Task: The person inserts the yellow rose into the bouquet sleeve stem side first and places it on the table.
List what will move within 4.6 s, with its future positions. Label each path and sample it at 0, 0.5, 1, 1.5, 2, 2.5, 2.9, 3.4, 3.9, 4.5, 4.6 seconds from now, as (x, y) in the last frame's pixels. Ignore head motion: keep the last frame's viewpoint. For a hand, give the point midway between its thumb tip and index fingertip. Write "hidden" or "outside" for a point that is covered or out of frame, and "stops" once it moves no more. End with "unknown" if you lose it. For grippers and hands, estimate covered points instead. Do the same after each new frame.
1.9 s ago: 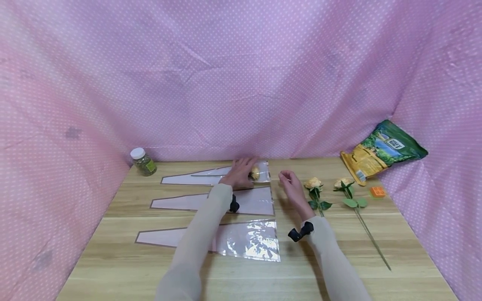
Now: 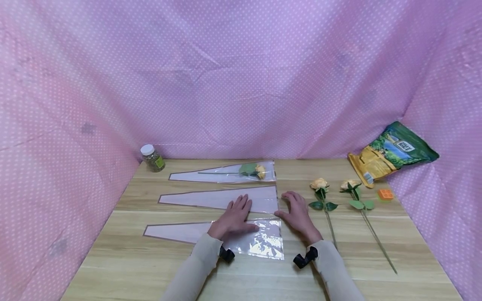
right hand: (278, 206) (275, 204) (272, 194) (275, 184) (278, 180) (277, 180) (273, 183) (263, 187) (269, 190) stops

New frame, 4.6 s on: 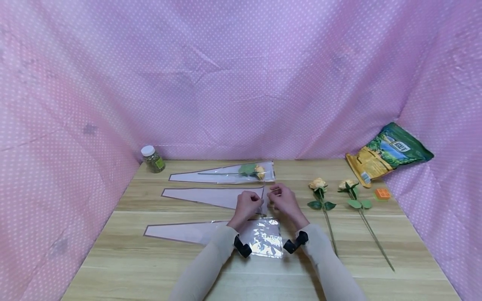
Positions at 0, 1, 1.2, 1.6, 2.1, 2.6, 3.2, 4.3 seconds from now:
yellow rose with stem: (322, 201) (322, 201) (322, 201) (322, 202) (321, 202) (325, 194) (336, 178) (321, 168)
right hand: (268, 193) (332, 203) (331, 213) (329, 225) (326, 224) (327, 212) (327, 194) (301, 174)

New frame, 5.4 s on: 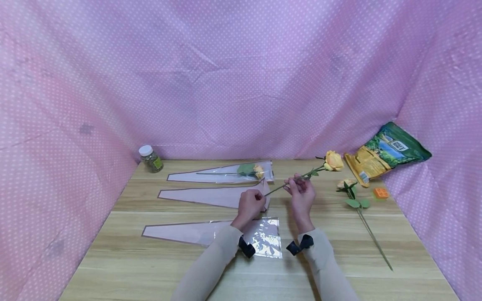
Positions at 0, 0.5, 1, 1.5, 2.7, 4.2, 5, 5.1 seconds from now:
yellow rose with stem: (311, 173) (311, 179) (305, 183) (297, 186) (294, 188) stops
right hand: (291, 178) (292, 182) (288, 185) (283, 187) (284, 187) (290, 185) stops

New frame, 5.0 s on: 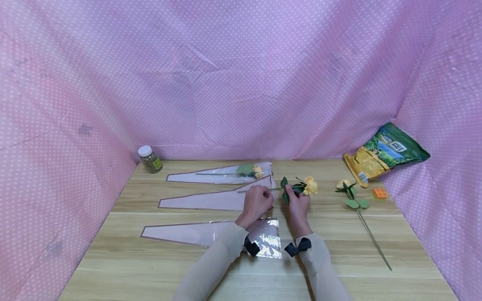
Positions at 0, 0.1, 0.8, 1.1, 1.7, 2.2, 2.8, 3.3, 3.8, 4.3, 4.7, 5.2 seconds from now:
yellow rose with stem: (288, 189) (291, 188) (284, 190) (281, 189) (280, 188) (280, 188) (279, 188) (278, 189) (274, 189) (271, 191) (270, 192) (265, 192)
right hand: (288, 186) (290, 186) (282, 188) (280, 188) (282, 187) (292, 184) (298, 183) (299, 183) (292, 185) (286, 186) stops

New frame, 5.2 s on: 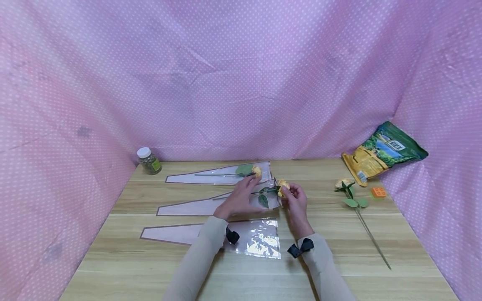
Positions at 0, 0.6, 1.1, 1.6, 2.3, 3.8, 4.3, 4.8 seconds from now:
yellow rose with stem: (264, 192) (264, 192) (261, 193) (259, 193) (258, 195) (243, 200) stops
right hand: (285, 187) (284, 187) (282, 189) (279, 189) (276, 194) (271, 200) stops

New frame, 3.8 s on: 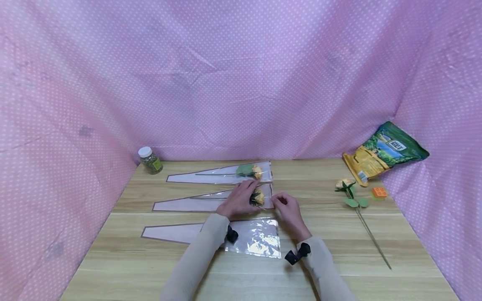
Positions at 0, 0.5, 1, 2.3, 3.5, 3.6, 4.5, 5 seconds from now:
clear bouquet sleeve with pink border: (196, 232) (196, 232) (196, 232) (196, 232) (196, 232) (196, 232) (206, 241) (205, 242)
left hand: (260, 196) (258, 197) (255, 197) (245, 220) (249, 242) stops
right hand: (271, 199) (270, 198) (271, 198) (282, 228) (276, 243) (276, 242) (273, 234) (279, 224)

